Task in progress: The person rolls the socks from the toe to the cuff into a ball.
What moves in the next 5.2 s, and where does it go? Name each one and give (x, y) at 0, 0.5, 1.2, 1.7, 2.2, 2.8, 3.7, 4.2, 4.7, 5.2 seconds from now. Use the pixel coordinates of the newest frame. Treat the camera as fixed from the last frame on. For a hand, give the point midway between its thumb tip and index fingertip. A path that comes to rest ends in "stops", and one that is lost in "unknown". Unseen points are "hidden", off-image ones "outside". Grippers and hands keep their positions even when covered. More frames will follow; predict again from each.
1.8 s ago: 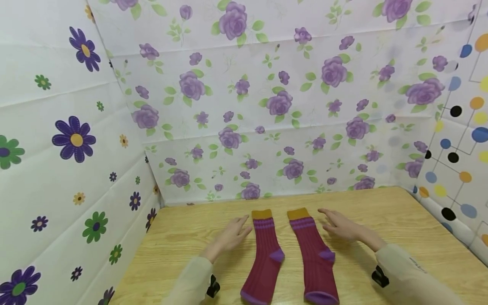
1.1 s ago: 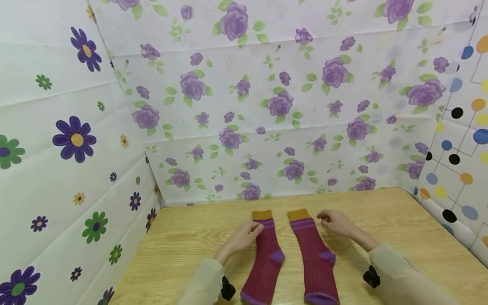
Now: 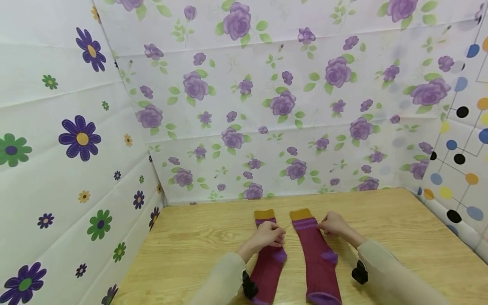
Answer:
maroon sock with mustard cuff: (317, 256) (317, 256) (317, 254) (316, 252) (314, 245) (308, 240) (294, 240) (286, 241) (274, 244) (268, 247)
left hand: (281, 230) (288, 235) (294, 237) (296, 237) (300, 242) (304, 247) (286, 265) (274, 270) (259, 275) (251, 281)
right hand: (317, 226) (314, 225) (302, 216) (298, 212) (298, 202) (300, 194) (291, 197) (285, 198) (275, 202) (266, 206)

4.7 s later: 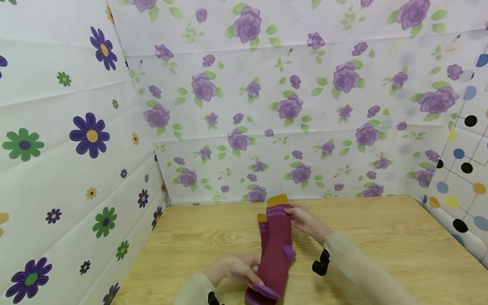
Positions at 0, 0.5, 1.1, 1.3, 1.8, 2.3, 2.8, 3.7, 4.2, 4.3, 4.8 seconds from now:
maroon sock with mustard cuff: (278, 247) (272, 251) (271, 254) stops
maroon sock with mustard cuff: (265, 246) (265, 246) (265, 246) (265, 246) (278, 259) (282, 260) (286, 261) (289, 260) (283, 259) stops
left hand: (262, 278) (255, 284) (246, 281) (248, 277) (255, 275) (258, 272) (260, 264) (265, 282) (268, 288) (268, 284) (271, 271)
right hand: (279, 205) (270, 208) (272, 216) (273, 218) (276, 216) (276, 232) (277, 247) (268, 287) (267, 301) (267, 301) (266, 293)

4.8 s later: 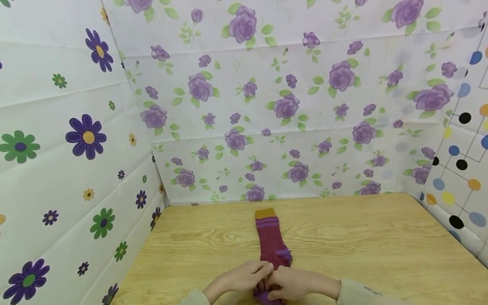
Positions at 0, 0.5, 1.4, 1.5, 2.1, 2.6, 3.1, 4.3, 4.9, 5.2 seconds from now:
left hand: (269, 270) (264, 282) (265, 295) (265, 295) (266, 288) (263, 281) (263, 276) (266, 274) (267, 281) (266, 278)
right hand: (264, 291) (266, 288) (268, 284) (268, 283) (266, 288) (266, 281) (267, 280) (273, 279) stops

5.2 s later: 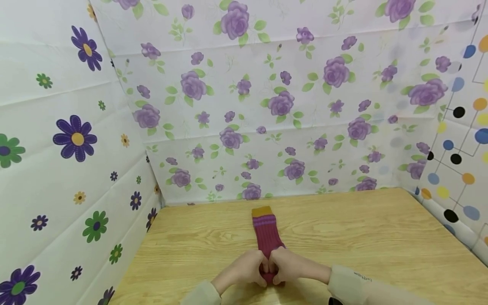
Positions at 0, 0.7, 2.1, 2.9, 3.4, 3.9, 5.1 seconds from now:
left hand: (263, 277) (264, 272) (262, 264) (261, 260) (265, 259) (266, 265) (266, 258)
right hand: (270, 276) (271, 272) (269, 266) (271, 270) (274, 266) (271, 266) (273, 258)

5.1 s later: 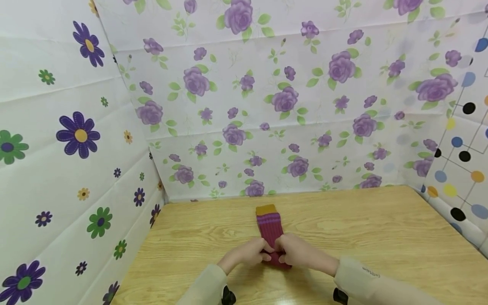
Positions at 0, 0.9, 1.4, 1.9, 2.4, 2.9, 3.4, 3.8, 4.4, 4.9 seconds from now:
left hand: (269, 255) (270, 250) (269, 249) (268, 245) (268, 245) (272, 250) (272, 248) (269, 247) (272, 248) (273, 250)
right hand: (276, 256) (274, 257) (277, 254) (278, 251) (278, 248) (277, 246) (274, 242) (274, 243) (277, 248) (279, 248)

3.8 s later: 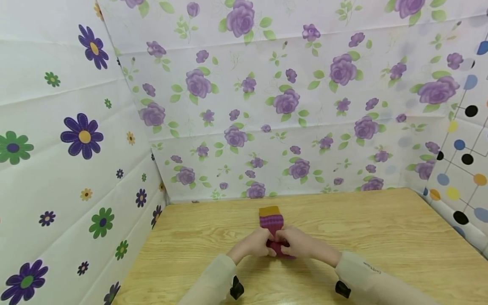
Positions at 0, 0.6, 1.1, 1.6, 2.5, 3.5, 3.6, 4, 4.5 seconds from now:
left hand: (270, 249) (273, 250) (274, 252) (274, 246) (273, 241) (270, 239) (271, 239) (272, 236) (271, 230)
right hand: (275, 245) (278, 250) (280, 250) (279, 247) (278, 240) (278, 238) (278, 238) (278, 239) (279, 234)

